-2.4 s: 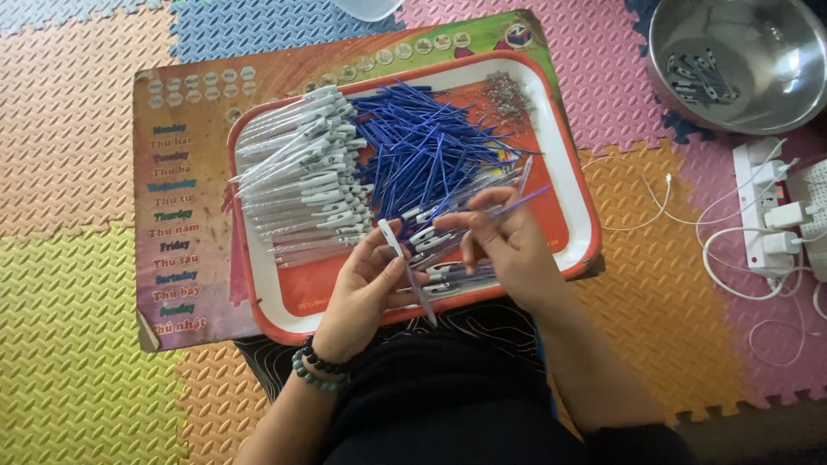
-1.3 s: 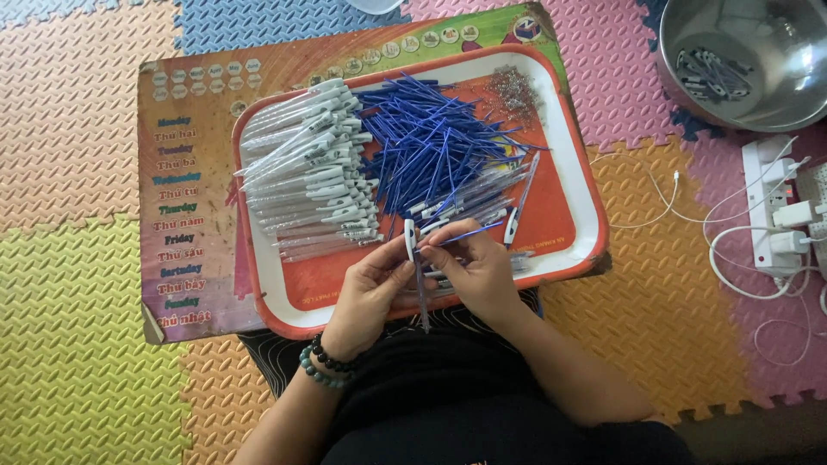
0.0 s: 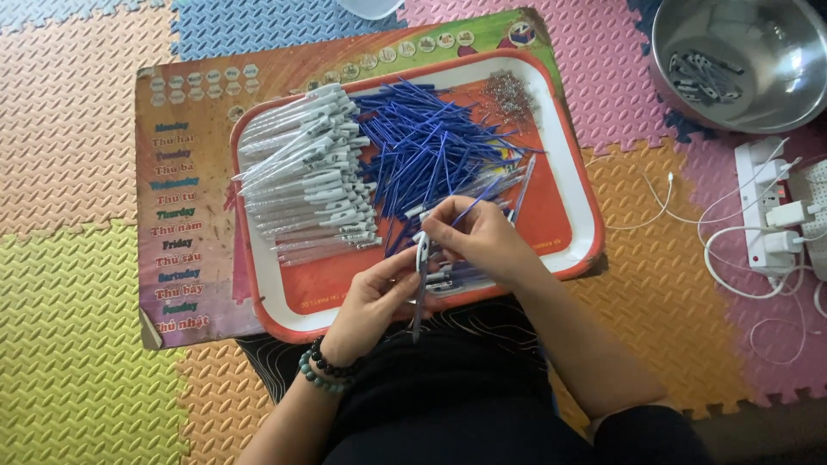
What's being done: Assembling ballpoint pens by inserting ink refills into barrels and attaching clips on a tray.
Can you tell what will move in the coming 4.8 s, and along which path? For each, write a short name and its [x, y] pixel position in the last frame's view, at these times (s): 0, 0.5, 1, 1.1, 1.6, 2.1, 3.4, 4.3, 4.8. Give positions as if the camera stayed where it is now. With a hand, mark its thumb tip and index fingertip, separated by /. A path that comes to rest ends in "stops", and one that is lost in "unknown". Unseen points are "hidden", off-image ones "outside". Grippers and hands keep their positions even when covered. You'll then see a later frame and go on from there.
clear pen barrel with white clip: [420, 284] [419, 286] [408, 293] [402, 299] [366, 302] [356, 305] [299, 301] hidden hidden
blue ink refill: [472, 205] [496, 180] [501, 140] [482, 175] [455, 221] [461, 223] [600, 88] [556, 116] hidden
blue ink refill: hidden [438, 217] [425, 230] [422, 232] [410, 243] [418, 231] [582, 75] hidden hidden
left hand: [412, 276]/[417, 246] [422, 281]/[424, 242] [409, 272]/[418, 241] [406, 269]/[414, 244] [377, 260]/[391, 258] [367, 263]/[386, 260] [294, 259]/[304, 247] [313, 175]/[315, 152] [408, 246]/[412, 239]
right hand: [426, 225]/[430, 228] [451, 181]/[442, 188] [453, 144]/[444, 138] [440, 175]/[423, 180] [418, 227]/[404, 242] [427, 222]/[410, 228] [564, 78]/[555, 81] [534, 113]/[533, 134] [525, 205]/[519, 199]

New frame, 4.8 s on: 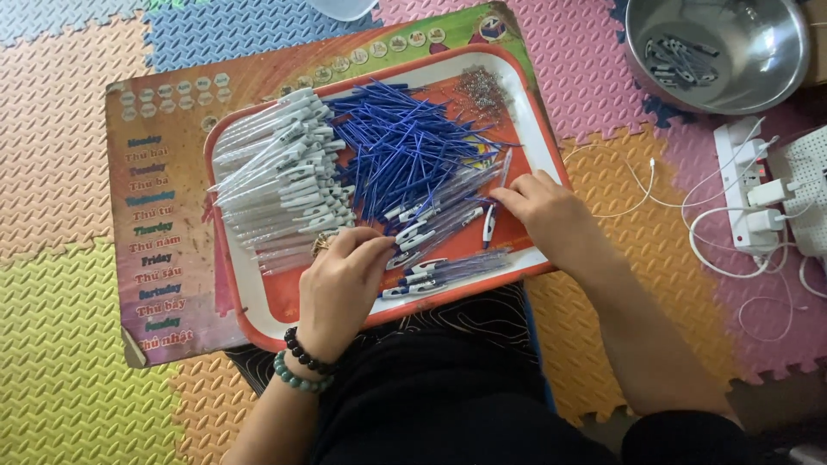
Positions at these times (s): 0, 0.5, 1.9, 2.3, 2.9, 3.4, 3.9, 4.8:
clear pen barrel with white clip: [496, 200] [420, 253] [397, 280] [397, 277] [399, 283] stops
blue ink refill: hidden hidden [457, 258] [453, 267] [464, 269] [453, 290] hidden hidden
left hand: [389, 250]/[392, 243] [422, 264]/[410, 237] [408, 281]/[390, 229] [406, 280]/[385, 230] [407, 280]/[397, 230] [408, 281]/[390, 229] [403, 277]/[390, 232] [408, 285]/[402, 238]
right hand: [505, 202]/[499, 197] [421, 261]/[419, 250] [402, 265]/[413, 260] [398, 263]/[410, 260] [412, 268]/[419, 261] [408, 274]/[413, 269] [424, 180]/[415, 145] [399, 210]/[408, 220]

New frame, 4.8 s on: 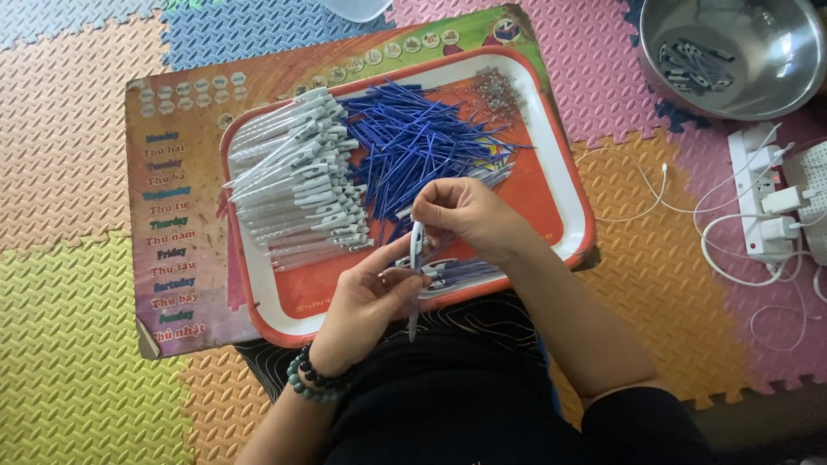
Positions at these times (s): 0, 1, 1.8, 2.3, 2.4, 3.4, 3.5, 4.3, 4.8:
clear pen barrel with white clip: [415, 279] [373, 269] [412, 274] [413, 274] [413, 274] [413, 271] [413, 271] [409, 278] [416, 284]
blue ink refill: hidden hidden [456, 239] [463, 238] [463, 240] [447, 277] [443, 293] hidden hidden
left hand: [417, 281]/[411, 235] [369, 261]/[361, 220] [410, 265]/[406, 225] [407, 263]/[404, 224] [409, 263]/[402, 224] [415, 267]/[400, 225] [415, 266]/[398, 225] [408, 267]/[401, 226] [416, 275]/[414, 234]
right hand: [410, 206]/[418, 216] [461, 171]/[457, 181] [417, 253]/[423, 244] [420, 248]/[426, 242] [417, 249]/[425, 242] [409, 258]/[410, 254] [409, 260]/[404, 257] [409, 187]/[423, 157] [414, 190]/[415, 205]

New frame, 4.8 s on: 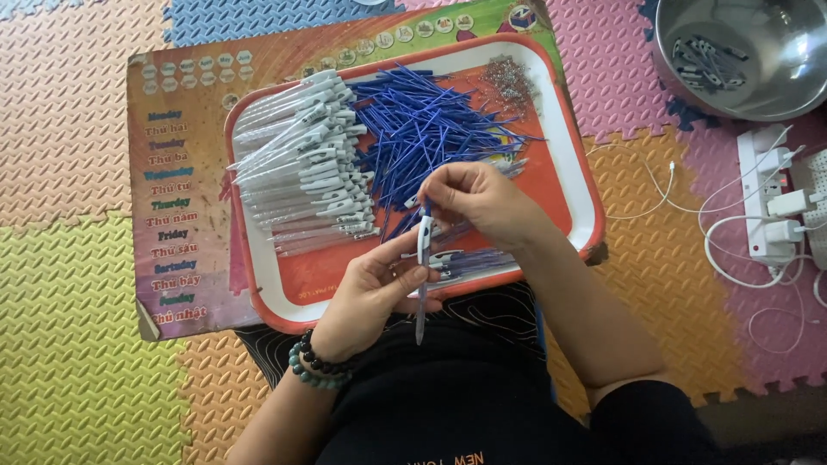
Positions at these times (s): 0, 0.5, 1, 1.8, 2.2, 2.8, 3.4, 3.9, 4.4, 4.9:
clear pen barrel with white clip: [423, 278] [422, 288] [415, 298] [413, 315] [404, 301] [369, 300] hidden hidden hidden hidden
clear pen barrel with white clip: hidden hidden hidden hidden hidden hidden hidden hidden [467, 195] [405, 221]
blue ink refill: hidden [444, 192] [420, 211] [444, 205] [446, 217] [440, 235] [538, 75] hidden hidden hidden
left hand: [423, 269]/[422, 226] [426, 280]/[423, 223] [419, 285]/[415, 218] [411, 277]/[427, 241] [404, 270]/[421, 239] [386, 264]/[400, 251] [288, 143]/[303, 122] [284, 144]/[300, 124] [388, 208]/[386, 172] [384, 208]/[376, 185]
right hand: [425, 182]/[425, 197] [462, 129]/[451, 143] [465, 123]/[462, 130] [461, 175]/[448, 186] [453, 192]/[449, 206] [434, 232]/[432, 229] [536, 91]/[535, 79] [505, 156]/[496, 158] [495, 192]/[493, 184] [475, 203]/[460, 221]

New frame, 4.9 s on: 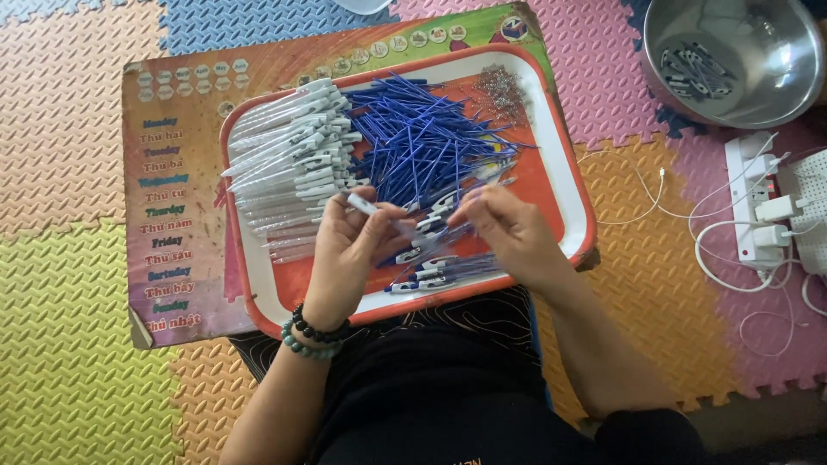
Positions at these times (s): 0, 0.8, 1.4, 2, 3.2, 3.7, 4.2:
clear pen barrel with white clip: [398, 225] [409, 270] [412, 269] [412, 267] [412, 270] [407, 270] [412, 279]
blue ink refill: hidden [463, 227] [462, 242] [452, 288] [465, 254] [460, 204] hidden
left hand: [377, 211]/[369, 189] [406, 260]/[408, 218] [411, 261]/[408, 217] [414, 263]/[406, 218] [413, 263]/[407, 216] [408, 258]/[402, 219] [412, 268]/[410, 228]
right hand: [467, 206]/[453, 224] [417, 245]/[423, 239] [409, 248]/[420, 246] [421, 255]/[415, 259] [419, 254]/[424, 253] [423, 231]/[422, 181] [418, 194]/[417, 207]

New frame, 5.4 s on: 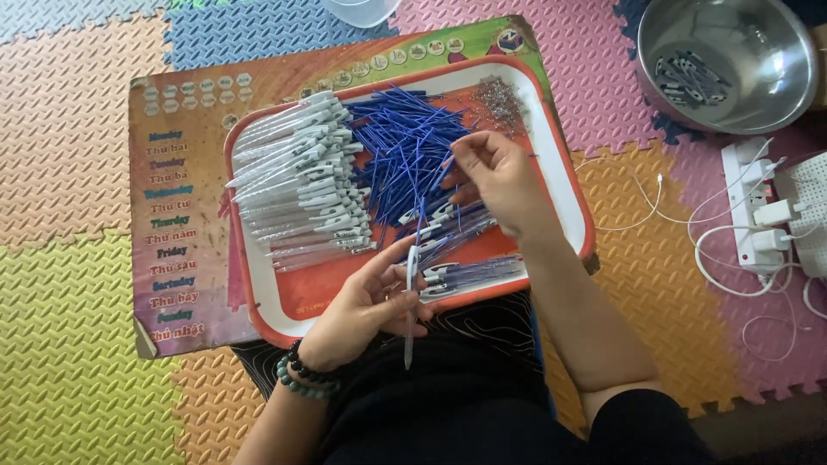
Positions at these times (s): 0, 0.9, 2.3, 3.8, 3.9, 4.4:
clear pen barrel with white clip: [411, 306] [391, 325] [287, 263] [255, 271] [271, 254] [311, 224]
blue ink refill: [420, 225] [429, 228] [395, 268] [392, 236] hidden hidden
left hand: [414, 296]/[412, 236] [396, 287]/[417, 259] [270, 254]/[279, 246] [254, 269]/[163, 243] [258, 251]/[235, 226] [300, 217]/[289, 211]
right hand: [458, 142]/[457, 148] [444, 203]/[430, 217] [387, 252]/[371, 255] [381, 253]/[380, 236] [429, 206]/[430, 197] [498, 146]/[503, 139]

